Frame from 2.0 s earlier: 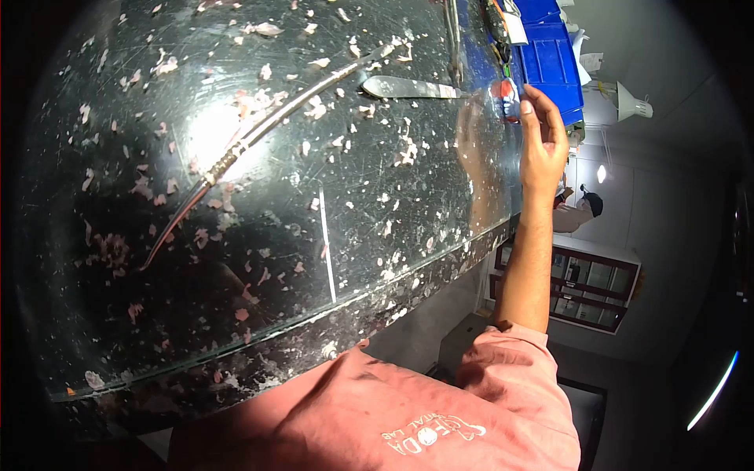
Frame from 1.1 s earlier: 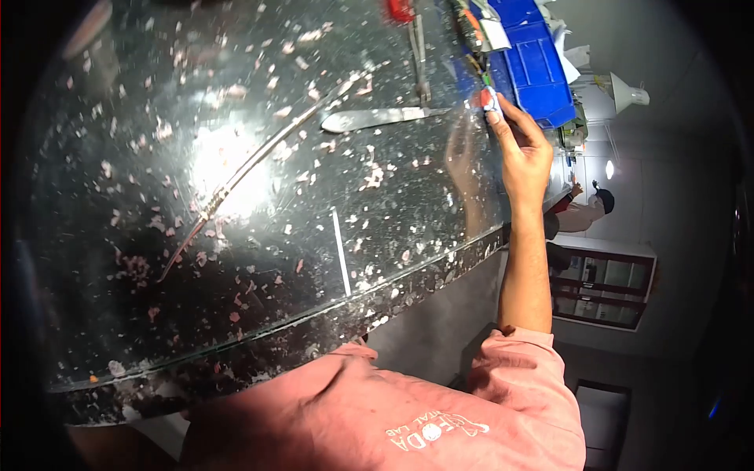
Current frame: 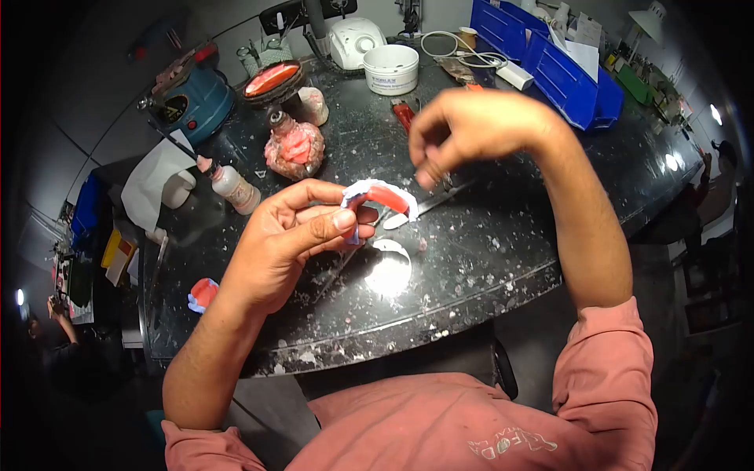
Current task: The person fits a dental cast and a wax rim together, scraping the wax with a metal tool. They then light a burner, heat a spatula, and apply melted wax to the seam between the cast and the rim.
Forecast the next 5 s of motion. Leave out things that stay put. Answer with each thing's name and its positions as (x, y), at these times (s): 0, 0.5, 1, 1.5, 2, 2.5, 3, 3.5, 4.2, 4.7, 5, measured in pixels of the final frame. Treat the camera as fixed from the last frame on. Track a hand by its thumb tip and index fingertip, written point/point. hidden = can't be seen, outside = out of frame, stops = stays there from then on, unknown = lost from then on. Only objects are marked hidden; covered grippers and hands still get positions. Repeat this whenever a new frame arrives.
U-shaped lower dental cast with red wax rim: (377, 200) (294, 219) (288, 217) (273, 222) (284, 228) (287, 231) (286, 230) (289, 233) (287, 234) stops
flat-handled metal wax knife: (424, 206) (425, 197) (421, 204) (408, 255) (411, 242) (419, 265) (427, 273) (424, 256) (426, 260) (444, 283) (431, 270)
left hand: (346, 211)/(354, 200) (307, 236)/(302, 196) (262, 195)/(286, 210) (311, 217)/(284, 169) (320, 232)/(292, 209) (322, 237)/(295, 216) (318, 234)/(294, 216) (318, 237)/(294, 222) (319, 240)/(294, 221) (320, 238)/(293, 218) (324, 246)/(291, 220)
right hand: (418, 186)/(422, 168) (434, 195)/(434, 183) (362, 198)/(341, 181) (349, 237)/(333, 218) (350, 232)/(339, 212) (349, 241)/(332, 234) (353, 245)/(331, 237) (355, 239)/(334, 228) (353, 245)/(336, 232) (349, 263)/(332, 243) (351, 251)/(337, 242)

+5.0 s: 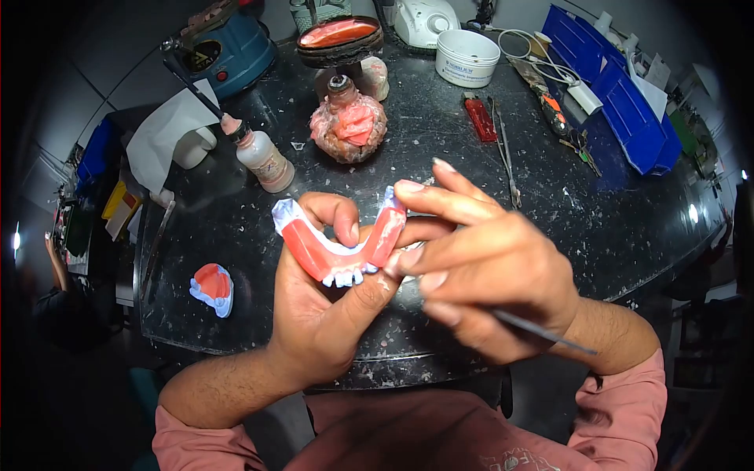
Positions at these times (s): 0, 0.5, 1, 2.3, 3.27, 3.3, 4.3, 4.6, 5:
U-shaped lower dental cast with red wax rim: (341, 254) (340, 259) (341, 261) (340, 274) (337, 261) (336, 261) (340, 274) (343, 267) (342, 249)
flat-handled metal wax knife: (504, 316) (504, 285) (500, 302) (487, 283) (474, 313) (474, 316) (492, 291) (501, 254) (605, 193)
left hand: (394, 274)/(351, 229) (398, 270)/(352, 231) (392, 278)/(349, 236) (391, 267)/(344, 245) (406, 260)/(353, 241) (408, 261)/(353, 242) (417, 282)/(356, 255) (418, 271)/(359, 252) (413, 270)/(363, 234)
right hand: (433, 290)/(428, 285) (450, 268)/(444, 258) (454, 277)/(446, 267) (435, 275)/(429, 264) (417, 287)/(418, 277) (415, 290)/(416, 281) (440, 278)/(433, 265) (457, 242)/(455, 221) (545, 152)/(503, 111)

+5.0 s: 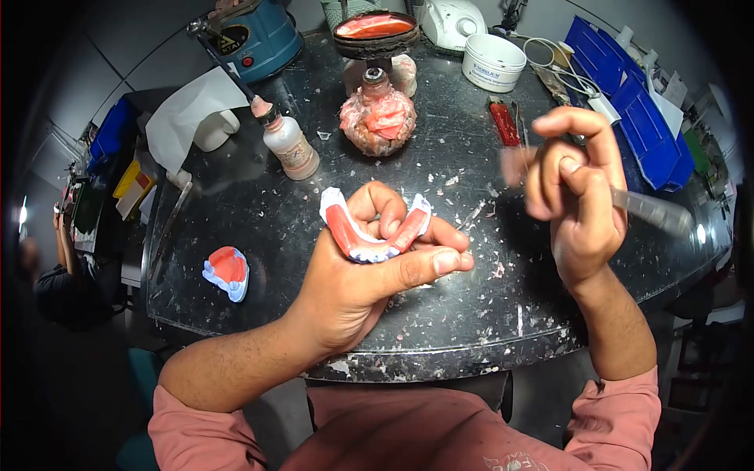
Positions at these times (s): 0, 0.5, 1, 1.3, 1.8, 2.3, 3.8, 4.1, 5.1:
U-shaped lower dental cast with red wax rim: (372, 238) (371, 251) (381, 249) (404, 262) (436, 223) (460, 287) (482, 140) (484, 145) (463, 199)
upper dental cast with red wax palate: (226, 272) (226, 272) (226, 272) (226, 272) (226, 272) (226, 272) (363, 167) (355, 175) (426, 193)
flat-handled metal wax knife: (624, 201) (606, 151) (512, 149) (520, 164) stops
left hand: (442, 263)/(394, 224) (445, 267)/(424, 194) (325, 158)/(413, 207) (362, 149)/(430, 220) (410, 264)/(393, 183) (218, 286)/(188, 264) (357, 165)/(390, 140) (352, 157)/(376, 167) (441, 281)/(389, 114)
right hand: (572, 159)/(534, 116) (582, 163)/(496, 150) (520, 159)/(515, 145) (432, 259)/(414, 206) (474, 256)/(425, 221) (513, 317)/(443, 235) (543, 120)/(471, 106) (540, 123)/(467, 109) (458, 275)/(500, 136)

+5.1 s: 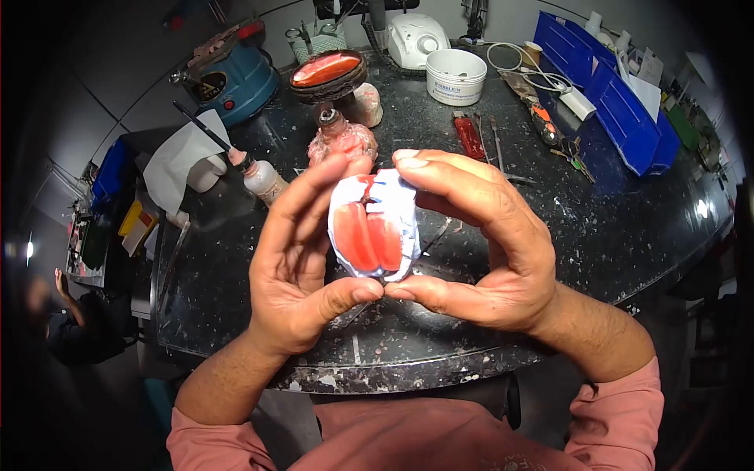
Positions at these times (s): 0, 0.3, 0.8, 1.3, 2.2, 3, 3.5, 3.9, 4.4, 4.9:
U-shaped lower dental cast with red wax rim: (394, 226) (395, 227) (397, 231) (409, 249) (431, 301) (402, 243) (367, 220) (377, 246) (382, 255) (381, 261)
upper dental cast with red wax palate: (352, 227) (351, 228) (352, 234) (355, 250) (361, 310) (349, 241) (325, 219) (365, 226) (369, 234) (366, 237)
left hand: (381, 299)/(330, 157) (382, 309)/(331, 162) (383, 319)/(330, 174) (387, 333)/(328, 199) (370, 339)/(359, 314) (381, 300)/(329, 196) (382, 267)/(345, 182) (349, 254)/(360, 195) (361, 263)/(357, 200) (362, 267)/(364, 211)
right hand: (407, 291)/(411, 167) (404, 296)/(404, 173) (404, 300)/(408, 170) (414, 322)/(412, 229) (426, 344)/(430, 363) (401, 304)/(397, 231) (398, 271)/(366, 208) (427, 242)/(396, 184) (436, 249)/(396, 193) (434, 250)/(395, 191)

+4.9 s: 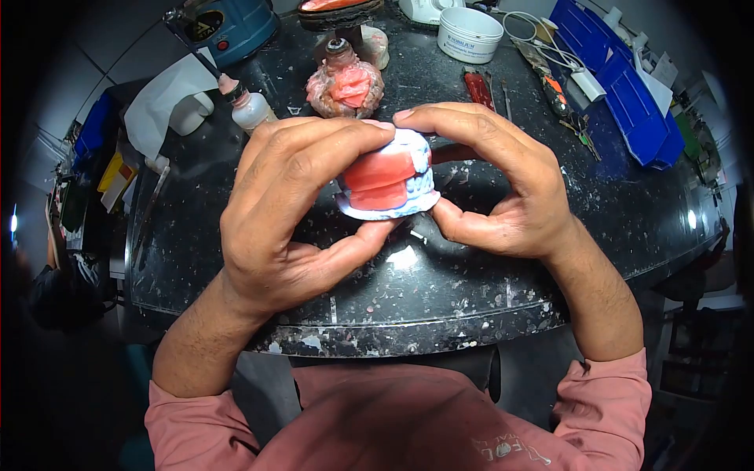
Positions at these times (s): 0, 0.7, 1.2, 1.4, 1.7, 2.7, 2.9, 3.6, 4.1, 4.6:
U-shaped lower dental cast with red wax rim: (389, 200) (388, 210) (390, 203) (390, 202) (390, 203) (390, 206) (390, 206) (389, 212) (393, 218) (394, 220)
upper dental cast with red wax palate: (384, 159) (384, 169) (386, 162) (387, 162) (387, 163) (390, 170) (389, 167) (388, 171) (393, 177) (394, 179)
left hand: (364, 209)/(379, 134) (367, 220)/(359, 114) (370, 219)/(385, 132) (368, 219)/(383, 132) (369, 218)/(386, 135) (370, 218)/(389, 143) (370, 219)/(388, 141) (381, 236)/(383, 133) stops

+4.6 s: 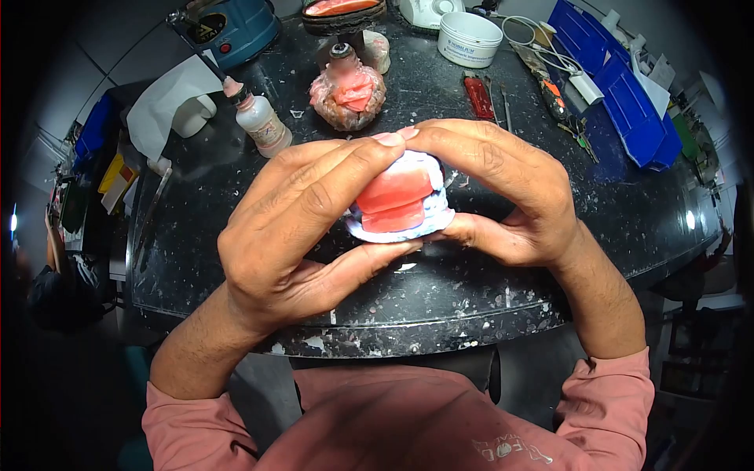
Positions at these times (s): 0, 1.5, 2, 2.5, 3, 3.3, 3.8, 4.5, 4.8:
U-shaped lower dental cast with red wax rim: (398, 221) (408, 200) (400, 208) (429, 162) (482, 105) (469, 111) (455, 102) (421, 176) (430, 184)
upper dental cast with red wax palate: (398, 181) (421, 247) (420, 172) (387, 190) (365, 150) (330, 158) (335, 153) (370, 167) (376, 175)
left hand: (389, 241)/(387, 143) (395, 266)/(389, 141) (400, 239)/(387, 135) (343, 151)/(401, 147) (367, 155)/(370, 131) (318, 135)/(356, 125) (275, 135)/(354, 100) (377, 221)/(354, 93) (383, 245)/(352, 95)
right hand: (432, 239)/(413, 140) (438, 275)/(428, 150) (437, 238)/(430, 129) (445, 150)/(440, 114) (475, 106)/(440, 92) (471, 116)/(431, 90) (496, 106)/(437, 71) (409, 267)/(435, 111) (414, 289)/(433, 114)

